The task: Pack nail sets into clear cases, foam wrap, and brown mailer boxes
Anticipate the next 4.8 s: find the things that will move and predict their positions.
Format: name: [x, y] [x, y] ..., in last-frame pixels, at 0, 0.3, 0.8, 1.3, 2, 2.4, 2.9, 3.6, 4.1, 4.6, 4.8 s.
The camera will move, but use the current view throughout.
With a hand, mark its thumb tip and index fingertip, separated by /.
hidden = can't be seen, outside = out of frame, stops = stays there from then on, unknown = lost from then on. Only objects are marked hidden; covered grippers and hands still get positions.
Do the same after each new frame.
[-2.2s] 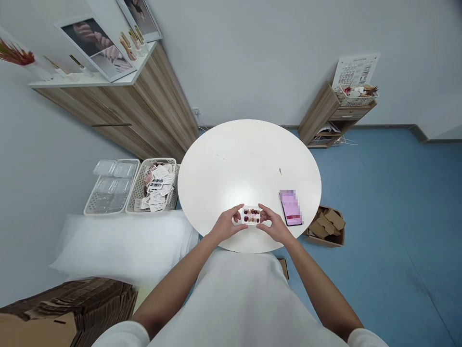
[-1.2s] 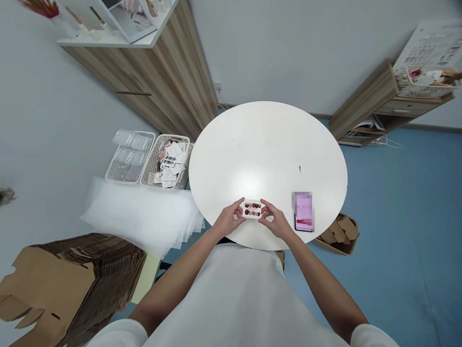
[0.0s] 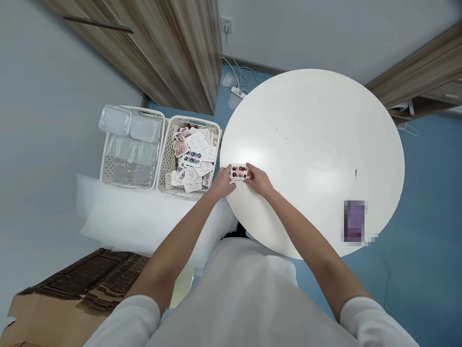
clear hinged plastic case: hidden hidden hidden hidden hidden hidden hidden [140, 158] [144, 168] [212, 205] [276, 225]
left hand: [233, 185]/[234, 169] [233, 183]/[233, 166] [233, 182]/[230, 166] [234, 182]/[231, 167] [235, 182]/[227, 169] [227, 231]/[220, 216] [167, 210]/[157, 196] [129, 166]/[135, 162] [130, 177]/[129, 174] [200, 213]/[195, 198] [268, 230]/[262, 214]
right hand: [246, 181]/[245, 165] [245, 179]/[244, 164] [248, 182]/[250, 166] [248, 184]/[249, 168] [248, 198]/[254, 177] [251, 215]/[247, 205] [193, 193]/[183, 183] [151, 161]/[150, 148] [154, 167]/[158, 155] [222, 209]/[222, 188] [297, 230]/[290, 207]

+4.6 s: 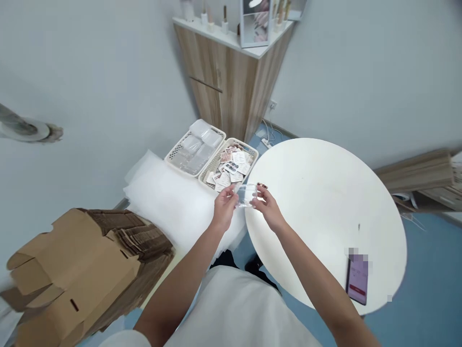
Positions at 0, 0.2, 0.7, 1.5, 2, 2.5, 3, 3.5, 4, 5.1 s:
clear hinged plastic case: [246, 195] [285, 224] [334, 265] [323, 260] [332, 271] [334, 277] [343, 282] [351, 281] [342, 279] [322, 254]
left hand: [238, 195]/[235, 186] [283, 228]/[280, 216] [339, 271]/[324, 250] [330, 267]/[317, 247] [332, 302]/[341, 254] [337, 301]/[344, 268] [350, 314]/[353, 274] [364, 318]/[360, 274] [343, 291]/[335, 271] [323, 275]/[316, 258]
right hand: [254, 198]/[255, 187] [307, 234]/[302, 218] [368, 280]/[355, 262] [355, 287]/[346, 268] [364, 300]/[358, 288] [358, 326]/[360, 296] [365, 323]/[367, 301] [376, 320]/[377, 298] [375, 310]/[368, 290] [346, 287]/[339, 269]

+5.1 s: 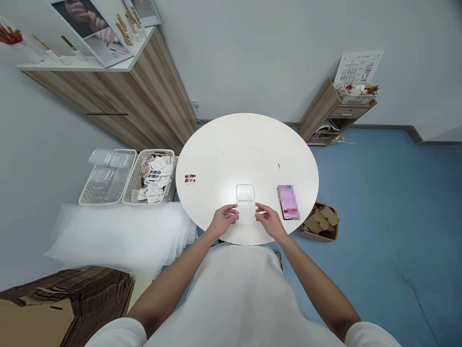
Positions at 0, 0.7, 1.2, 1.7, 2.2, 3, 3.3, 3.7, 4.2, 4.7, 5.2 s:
white card of red press-on nails: [190, 178] [190, 178] [190, 178] [190, 178] [190, 178] [190, 180] [199, 182] [237, 199] [250, 217] [247, 211] [247, 210]
left hand: [239, 216]/[238, 207] [241, 212]/[240, 205] [239, 218]/[238, 207] [223, 212]/[223, 201] [186, 184]/[184, 175] [188, 184]/[187, 174] [196, 189]/[194, 174] [230, 207]/[231, 188] [244, 225]/[245, 207] [241, 218]/[243, 203] [240, 217]/[243, 203]
right hand: [257, 214]/[256, 205] [255, 213]/[254, 205] [256, 214]/[254, 206] [254, 207]/[253, 198] [200, 187]/[200, 178] [197, 185]/[196, 174] [205, 190]/[205, 172] [242, 208]/[242, 189] [256, 226]/[255, 209] [251, 220]/[253, 205] [251, 219]/[253, 204]

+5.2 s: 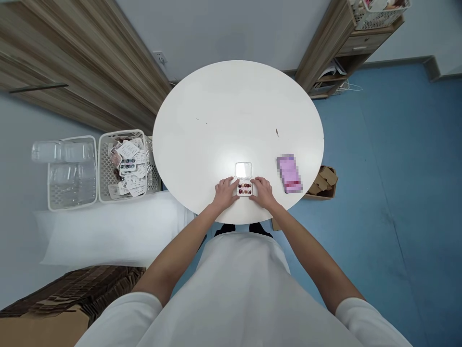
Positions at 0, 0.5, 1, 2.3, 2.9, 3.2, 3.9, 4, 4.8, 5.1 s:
white card of red press-on nails: [245, 189] [244, 188] [244, 190] [246, 194] [251, 190] [253, 190] [251, 190] [250, 192] [202, 186] [179, 174]
clear hinged plastic case: [244, 179] [244, 179] [243, 183] [245, 189] [251, 189] [252, 189] [251, 190] [250, 191] [202, 186] [179, 174]
left hand: [238, 197]/[239, 181] [232, 195]/[230, 184] [238, 193]/[239, 190] [235, 196]/[235, 188] [247, 200]/[246, 194] [250, 201]/[248, 194] [247, 202]/[249, 207] [246, 203]/[248, 208] [199, 200]/[193, 179] [176, 185]/[169, 167]
right hand: [250, 197]/[250, 181] [256, 198]/[257, 183] [254, 195]/[250, 181] [262, 182]/[254, 176] [263, 194]/[260, 177] [264, 193]/[262, 185] [264, 204]/[260, 182] [263, 206]/[257, 188] [212, 197]/[207, 182] [187, 183]/[181, 170]

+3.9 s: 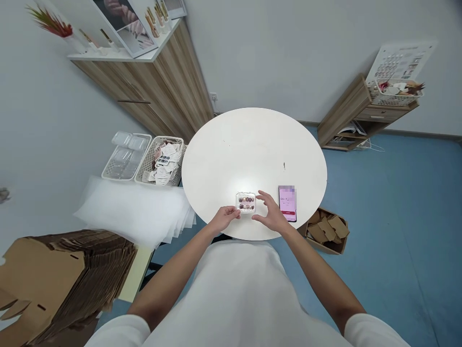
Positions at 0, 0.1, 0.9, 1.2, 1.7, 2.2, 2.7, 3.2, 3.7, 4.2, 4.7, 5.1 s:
white card of red press-on nails: [246, 202] [245, 204] [210, 188] [196, 177] [196, 172] stops
clear hinged plastic case: [246, 202] [245, 203] [210, 188] [197, 177] [196, 172] stops
white foam wrap sheet: [134, 209] [134, 209] [134, 209] [134, 209] [134, 209] [134, 209] [134, 209] [134, 209] [134, 209] [134, 209] [118, 208] [114, 212]
left hand: [240, 211]/[241, 217] [239, 211]/[239, 218] [203, 198]/[205, 181] [191, 183]/[191, 169] [191, 178]/[192, 166] [191, 180]/[186, 164] [188, 184]/[184, 172] [180, 221]/[183, 215] [157, 240]/[156, 234] [146, 229]/[145, 219] [146, 227]/[135, 216] [144, 225]/[129, 218]
right hand: [254, 217]/[256, 198] [252, 219]/[252, 202] [214, 200]/[214, 187] [199, 185]/[199, 174] [200, 179]/[197, 169] [199, 181]/[199, 166] [206, 191]/[211, 177] [208, 211]/[207, 206] [178, 218]/[176, 210] [146, 213]/[145, 203] [132, 209]/[135, 207] [127, 204]/[127, 205]

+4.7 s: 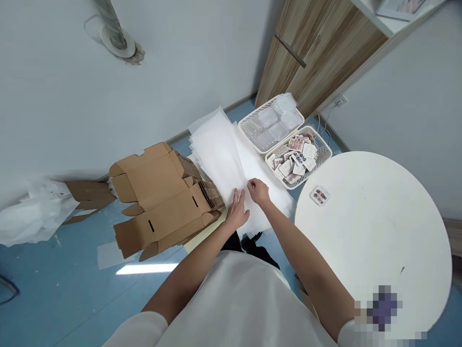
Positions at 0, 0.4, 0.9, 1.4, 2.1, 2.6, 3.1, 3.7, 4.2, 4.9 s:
white card of red press-on nails: [319, 196] [319, 196] [319, 196] [319, 196] [319, 196] [319, 196] [319, 196] [319, 196] [319, 196] [333, 217]
clear hinged plastic case: [319, 196] [319, 196] [319, 196] [319, 196] [319, 196] [319, 196] [319, 196] [319, 196] [319, 196] [333, 217]
white foam wrap sheet: [227, 164] [231, 170] [293, 200] [354, 254] [354, 261] [355, 266] [356, 256] stops
left hand: [249, 211]/[243, 190] [253, 212]/[245, 193] [294, 227]/[282, 205] [347, 257]/[338, 230] [335, 256]/[329, 237] [329, 272]/[336, 261] [326, 266]/[337, 254] [327, 263]/[339, 251] [313, 200]/[309, 183] [323, 223]/[328, 208]
right hand: [250, 184]/[249, 183] [262, 186]/[256, 184] [348, 250]/[340, 242] [381, 297]/[376, 282] [378, 293]/[377, 280] [350, 301]/[353, 287] [347, 291]/[349, 278] [347, 288]/[351, 278] [325, 222]/[333, 210] [335, 232]/[341, 222]

